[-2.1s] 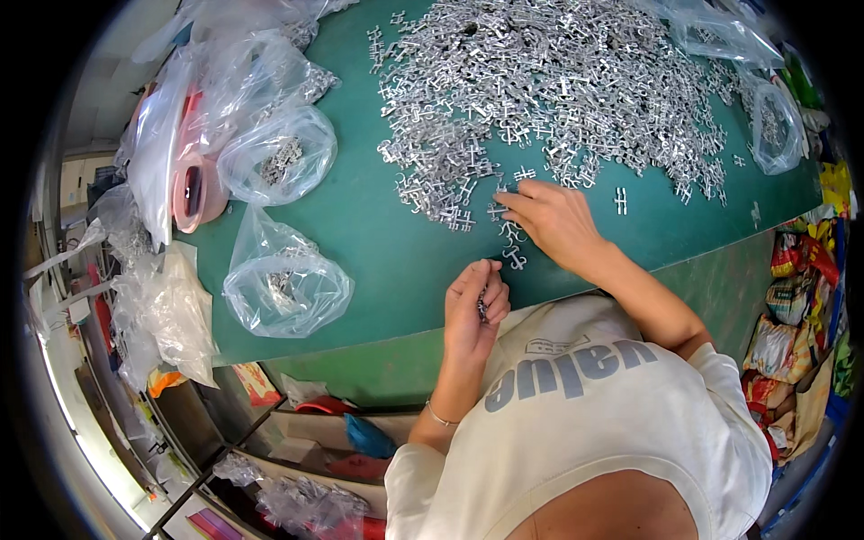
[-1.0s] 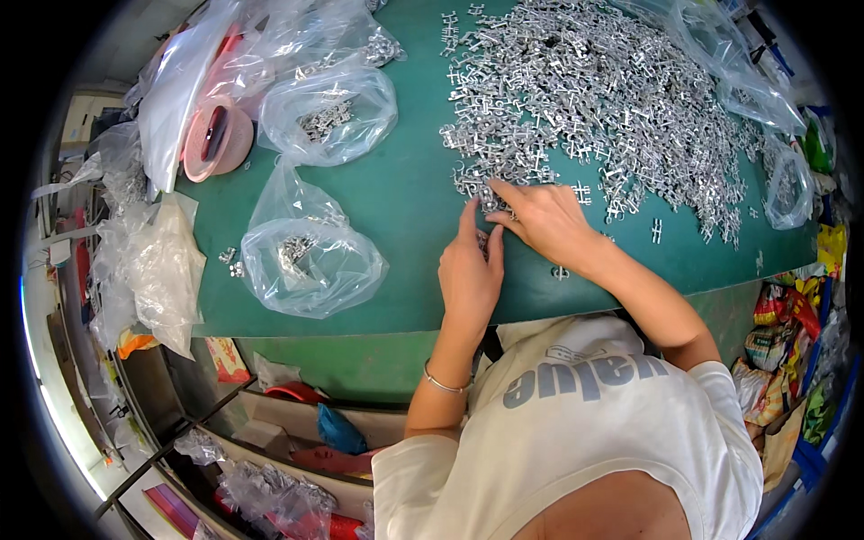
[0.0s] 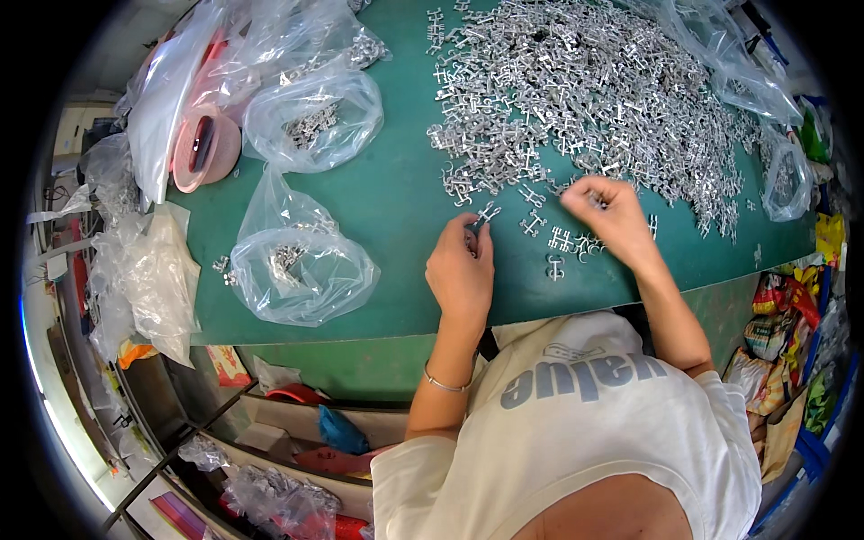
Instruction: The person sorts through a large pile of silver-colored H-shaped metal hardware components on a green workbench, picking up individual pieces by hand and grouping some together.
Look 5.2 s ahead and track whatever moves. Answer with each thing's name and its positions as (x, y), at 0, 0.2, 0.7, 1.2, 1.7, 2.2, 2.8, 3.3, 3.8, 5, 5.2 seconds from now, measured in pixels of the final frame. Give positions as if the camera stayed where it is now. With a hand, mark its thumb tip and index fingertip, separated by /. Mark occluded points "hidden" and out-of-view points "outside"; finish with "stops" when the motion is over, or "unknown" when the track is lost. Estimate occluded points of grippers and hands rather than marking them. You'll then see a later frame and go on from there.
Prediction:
bunch of silver H-shaped metal pieces: (471, 242) (473, 241) (471, 254) (475, 250) (473, 233) (480, 228) (506, 247) (538, 229) (500, 235) (523, 256) (522, 257)
handful of silver H-shaped metal pieces: (594, 201) (545, 208) (555, 211) (627, 199) (716, 56) hidden hidden hidden hidden hidden hidden
small cluster of silver H-shaped metal pieces: hidden hidden hidden hidden hidden (627, 173) (612, 212) (618, 202) hidden (600, 237) (601, 239)
left hand: (483, 229)/(473, 223) (484, 232)/(474, 226) (484, 239)/(472, 230) (491, 242)/(481, 233) (491, 223)/(482, 215) (502, 219)/(490, 194) (519, 236)/(516, 223) (553, 218)/(547, 209) (528, 224)/(527, 214) (550, 248)/(559, 236) (551, 244)/(550, 216)
right hand: (564, 199)/(563, 192) (535, 208)/(541, 192) (529, 208)/(529, 197) (646, 175)/(615, 157) (732, 45)/(711, 36) (630, 185)/(617, 136) (606, 216)/(602, 203) (606, 210)/(616, 195) (591, 192)/(598, 177) (585, 240)/(581, 241) (585, 242)/(583, 242)

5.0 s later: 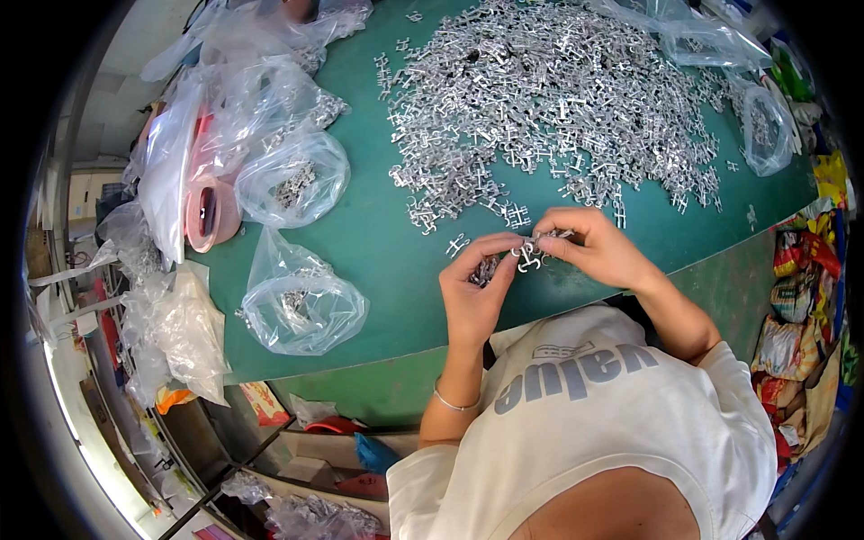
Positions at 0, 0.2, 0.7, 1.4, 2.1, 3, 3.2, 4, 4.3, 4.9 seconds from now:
bunch of silver H-shaped metal pieces: (485, 270) (484, 271) (491, 273) (492, 273) (492, 266) (496, 276) (510, 273) (505, 280) (516, 276) (497, 267)
small cluster of silver H-shaped metal pieces: (556, 239) (559, 240) (568, 240) (572, 252) (543, 246) (563, 246) (568, 259) (562, 259) (546, 250) (559, 252)
left hand: (510, 259)/(515, 245) (510, 254)/(504, 229) (524, 259)/(519, 237) (520, 255)/(514, 238) (512, 253)/(517, 233) (531, 264)/(524, 238) (533, 266)/(532, 242) (532, 258)/(533, 250) (517, 244)/(532, 248) (517, 248)/(523, 245)
right hand: (540, 245)/(539, 246) (543, 246)/(542, 247) (545, 242)/(544, 256) (546, 251)/(544, 263) (550, 255)/(557, 279) (551, 257)/(556, 270) (563, 264)/(570, 280) (563, 262)/(573, 271) (555, 253)/(561, 249) (554, 259)/(562, 259)

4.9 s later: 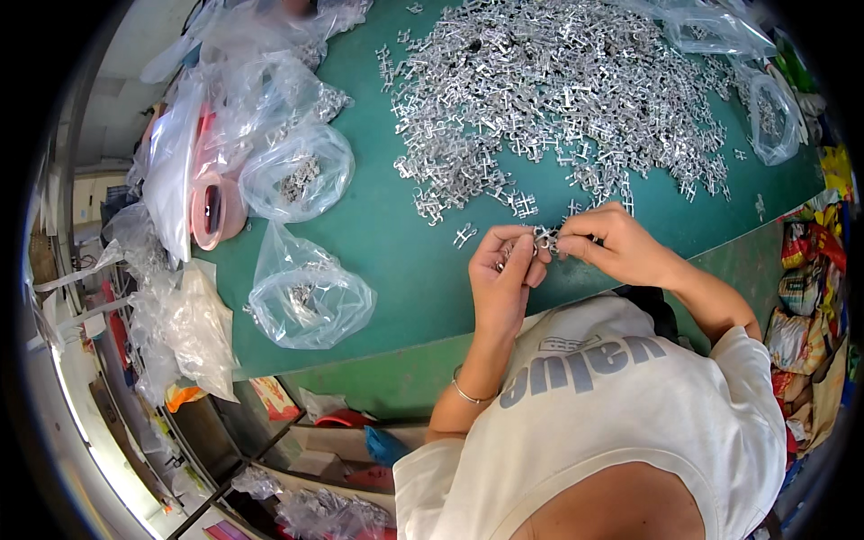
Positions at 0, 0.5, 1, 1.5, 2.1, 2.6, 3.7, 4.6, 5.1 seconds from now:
bunch of silver H-shaped metal pieces: (505, 255) (511, 257) (509, 261) (512, 255) (518, 257) (510, 252) (539, 248) (523, 259) (522, 267)
small cluster of silver H-shaped metal pieces: (567, 240) (567, 241) (563, 242) (568, 249) (575, 242) (579, 239) (579, 237) (576, 242) (587, 255)
left hand: (525, 236)/(531, 233) (528, 242)/(530, 233) (533, 247)/(531, 231) (537, 242)/(535, 229) (540, 237)/(543, 232) (533, 235)/(536, 233) (564, 246)/(561, 236) (558, 251)/(546, 228) (556, 257)/(546, 232)
right hand: (563, 247)/(571, 247) (556, 246)/(569, 260) (559, 250)/(562, 243) (564, 256)/(569, 262) (568, 238)/(575, 256) (566, 242)/(575, 249) (585, 243)/(587, 240) (581, 243)/(589, 243) (579, 240)/(588, 267)

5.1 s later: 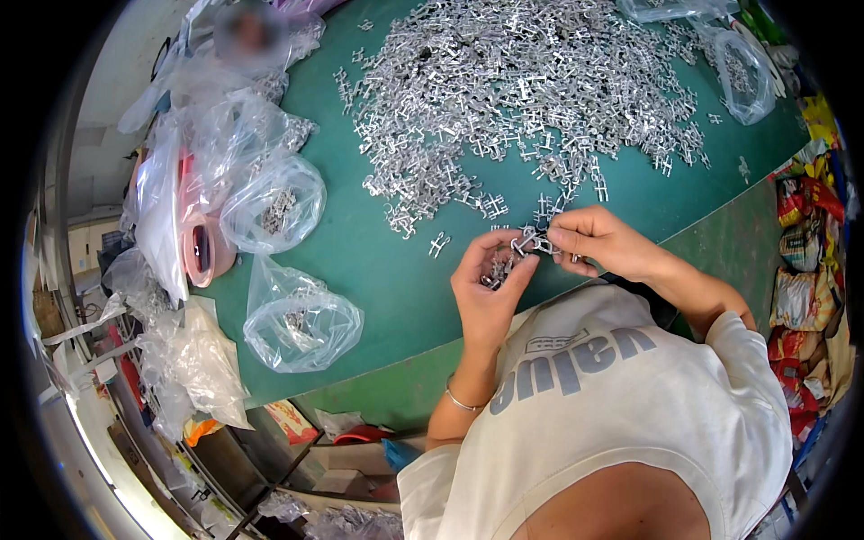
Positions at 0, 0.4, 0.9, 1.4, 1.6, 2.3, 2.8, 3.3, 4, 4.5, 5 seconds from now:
bunch of silver H-shaped metal pieces: (495, 270) (496, 269) (494, 269) (488, 264) (486, 264) (478, 278) (483, 282) (490, 289) (472, 290) (482, 308) (480, 275)
small cluster of silver H-shaped metal pieces: (560, 248) (568, 233) (564, 229) (557, 240) (553, 239) (545, 248) (550, 265) (546, 259) (550, 274) (550, 275) (527, 261)
left hand: (529, 256)/(515, 232) (523, 257)/(522, 250) (517, 252)/(518, 250) (513, 249)/(511, 224) (508, 250)/(511, 230) (502, 256)/(499, 245) (511, 271)/(515, 260) (525, 282)/(519, 251) (508, 277)/(512, 259) (511, 284)/(500, 268) (502, 257)/(506, 252)
right hand: (549, 236)/(563, 260) (551, 224)/(562, 248) (548, 217)/(552, 231) (551, 208)/(548, 244) (549, 210)/(541, 236) (529, 255)/(536, 254) (540, 275)/(541, 277) (540, 267)/(548, 287) (540, 287)/(549, 285) (538, 292)/(539, 299) (531, 273)/(539, 266)

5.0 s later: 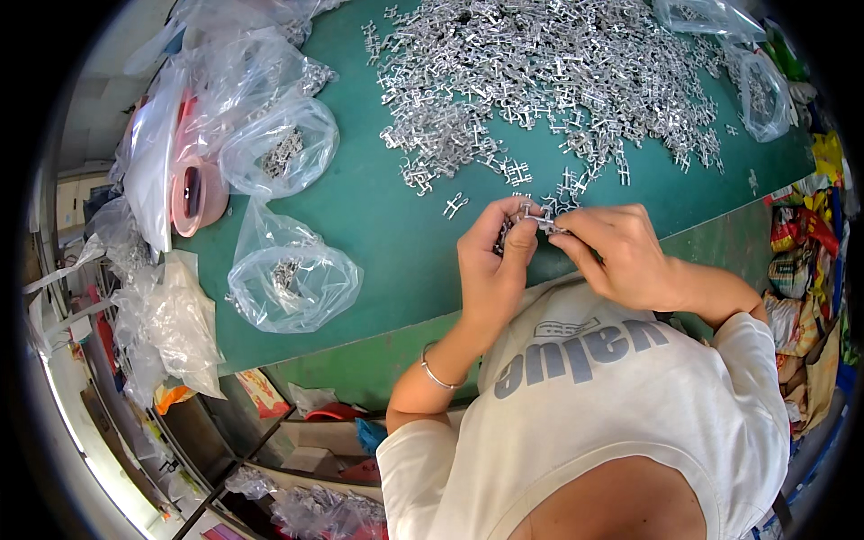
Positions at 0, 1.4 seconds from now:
bunch of silver H-shaped metal pieces: (505, 236) (494, 252)
left hand: (531, 219)/(533, 216) (536, 238)/(526, 236)

